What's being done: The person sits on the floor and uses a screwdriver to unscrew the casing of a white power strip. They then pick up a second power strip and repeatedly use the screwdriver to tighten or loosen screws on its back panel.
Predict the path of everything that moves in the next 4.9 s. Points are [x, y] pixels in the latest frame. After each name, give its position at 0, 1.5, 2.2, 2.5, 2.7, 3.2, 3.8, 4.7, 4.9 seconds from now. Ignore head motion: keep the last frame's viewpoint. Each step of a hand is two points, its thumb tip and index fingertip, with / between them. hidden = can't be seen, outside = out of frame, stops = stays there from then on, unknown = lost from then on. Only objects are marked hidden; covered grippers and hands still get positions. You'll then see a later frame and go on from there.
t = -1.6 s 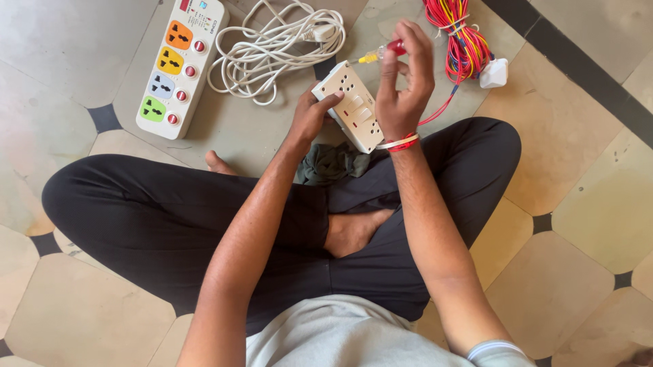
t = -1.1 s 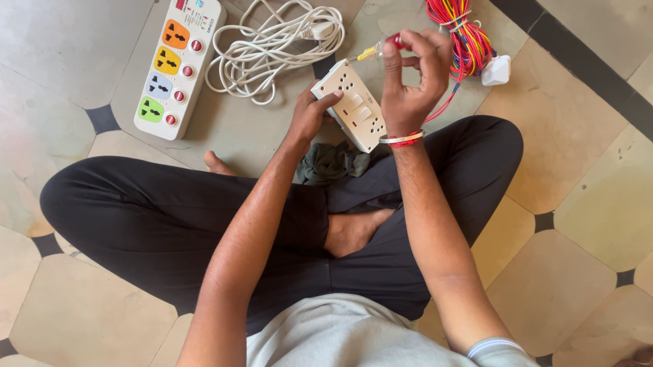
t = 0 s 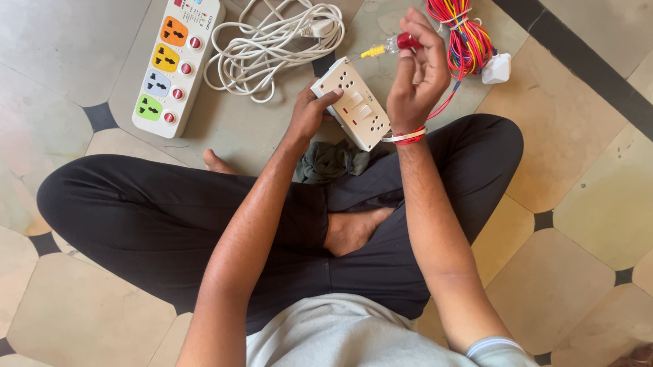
white switch and socket box: [352, 103] [352, 107] [372, 83] [397, 57] [386, 69] [365, 82] [337, 106] [344, 110] [344, 110]
red and yellow tester screwdriver: [386, 48] hidden hidden hidden hidden hidden [398, 65] [381, 69] [391, 65]
left hand: [339, 90]/[337, 89] [313, 63]/[323, 73] [288, 52]/[290, 45] [308, 58]/[313, 55] [314, 60]/[318, 57] [318, 64]/[319, 63] [323, 86]/[318, 67] [331, 90]/[325, 70] [332, 92]/[327, 71]
right hand: [405, 44]/[411, 23] [350, 122]/[361, 104] [385, 72]/[374, 79] [422, 51]/[399, 50] [408, 56]/[386, 64] [366, 80]/[360, 81] [391, 68]/[390, 46] [384, 67]/[410, 33] [384, 61]/[426, 31]

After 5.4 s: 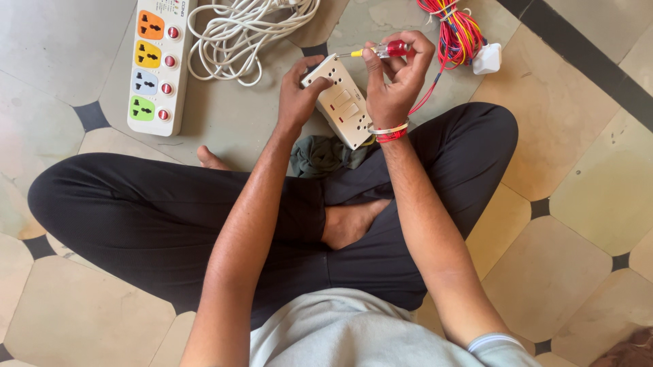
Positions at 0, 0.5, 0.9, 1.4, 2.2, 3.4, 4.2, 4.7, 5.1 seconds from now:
white switch and socket box: [340, 101] [339, 103] [340, 103] [339, 102] [338, 101] [338, 95] [360, 78] [318, 91] [331, 108]
red and yellow tester screwdriver: [374, 52] [373, 55] [373, 55] [365, 49] [366, 48] [363, 74] hidden hidden hidden
left hand: [328, 83]/[322, 61] [328, 84]/[323, 62] [328, 84]/[323, 63] [327, 83]/[322, 63] [326, 84]/[321, 63] [317, 56]/[328, 79] [317, 58]/[321, 61] [310, 55]/[305, 46] [315, 61]/[324, 51]
right hand: [365, 51]/[401, 35] [363, 54]/[398, 36] [361, 54]/[397, 35] [370, 52]/[384, 23] [383, 50]/[393, 24] [340, 123]/[351, 78] [372, 64]/[364, 68] [321, 107]/[333, 86] [335, 57]/[334, 53]

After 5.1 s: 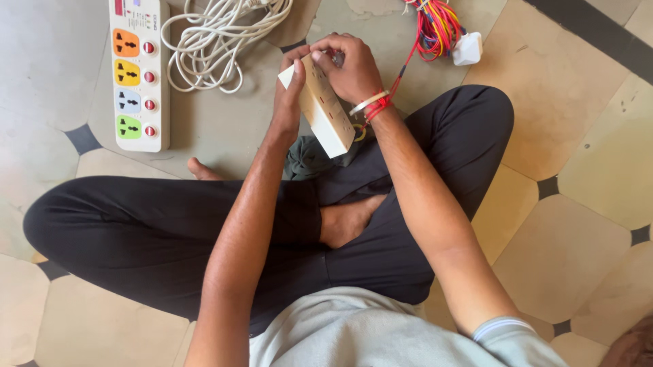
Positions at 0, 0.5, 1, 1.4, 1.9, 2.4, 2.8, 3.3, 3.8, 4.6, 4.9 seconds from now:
red and yellow tester screwdriver: hidden hidden hidden [361, 38] [359, 40] [361, 41] [357, 38] [357, 39] [357, 38] [357, 38] [365, 23]
left hand: [296, 62]/[307, 51] [300, 67]/[312, 54] [298, 62]/[312, 51] [298, 76]/[314, 50] [298, 78]/[317, 56] [299, 80]/[318, 57] [297, 80]/[316, 58] [297, 83]/[316, 58] [295, 82]/[314, 56] [300, 80]/[318, 57] [310, 72]/[315, 58]
right hand: [317, 56]/[316, 51] [319, 58]/[324, 55] [331, 47]/[332, 45] [362, 25]/[388, 1] [361, 26]/[390, 9] [361, 28]/[388, 11] [372, 28]/[385, 0] [375, 24]/[390, 11] [369, 25]/[392, 12] [347, 33]/[362, 15] [349, 37]/[348, 31]

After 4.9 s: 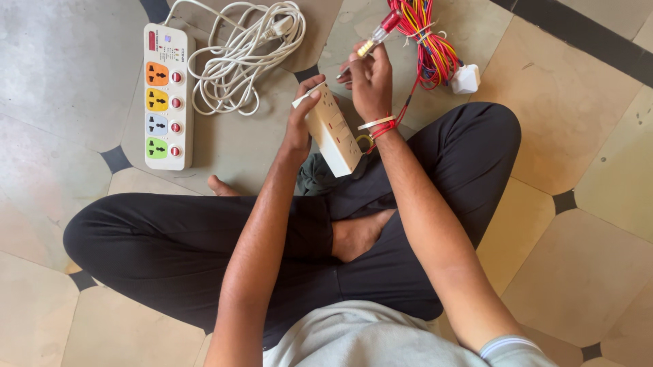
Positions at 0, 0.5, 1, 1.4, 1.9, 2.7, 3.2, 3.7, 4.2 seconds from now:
white switch and socket box: [329, 129] [336, 117] [325, 123] [330, 125] [326, 125] [312, 147] [320, 146] [318, 148] [320, 143]
red and yellow tester screwdriver: [369, 45] [346, 61] [345, 58] [341, 59] [347, 54] [305, 87] [361, 57] [358, 38] [349, 40]
left hand: [316, 93]/[323, 79] [330, 89]/[299, 81] [298, 100]/[300, 83] [302, 106]/[311, 79] [290, 91]/[309, 77] [276, 122]/[287, 107] [285, 115]/[289, 113] [289, 114]/[288, 109] [292, 103]/[291, 105]
right hand: [354, 58]/[353, 52] [345, 72]/[343, 72] [336, 84]/[342, 76] [328, 84]/[339, 77] [330, 79]/[347, 73] [308, 97]/[313, 88] [341, 79]/[351, 72] [338, 55]/[350, 53] [330, 58]/[345, 52]

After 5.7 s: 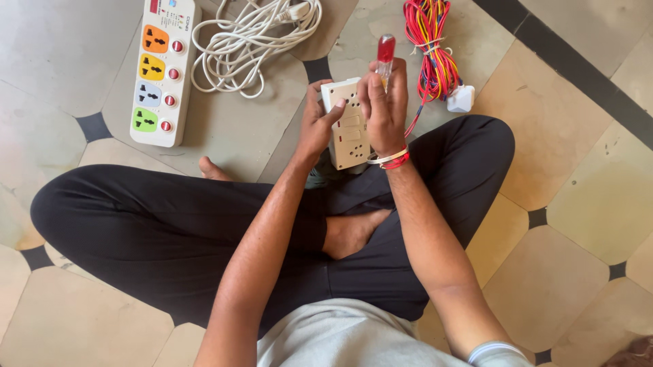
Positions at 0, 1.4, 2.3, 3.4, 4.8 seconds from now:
red and yellow tester screwdriver: [385, 69] [358, 88] [353, 87] [357, 85] [358, 84]
right hand: [372, 75]/[367, 73] [352, 88]/[378, 56] [360, 89]/[372, 79] [364, 85]/[369, 71] [359, 87]/[371, 75]

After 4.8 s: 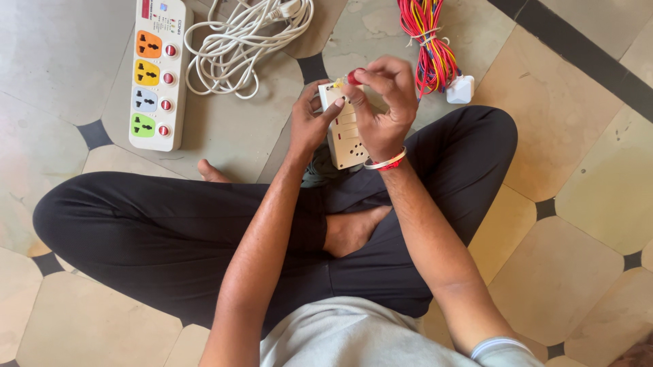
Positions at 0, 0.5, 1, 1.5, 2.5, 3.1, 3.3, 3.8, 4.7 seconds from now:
red and yellow tester screwdriver: [346, 81] [348, 80] [343, 78] [344, 81] [360, 54] [359, 34] [366, 30] [356, 70] [355, 74]
right hand: [348, 83]/[359, 70] [357, 84]/[363, 66] [352, 85]/[359, 69] [348, 80]/[360, 69] [360, 83]/[362, 75] [356, 38]/[372, 27] [353, 30]/[374, 8] [348, 72]/[380, 32] [344, 74]/[370, 49]

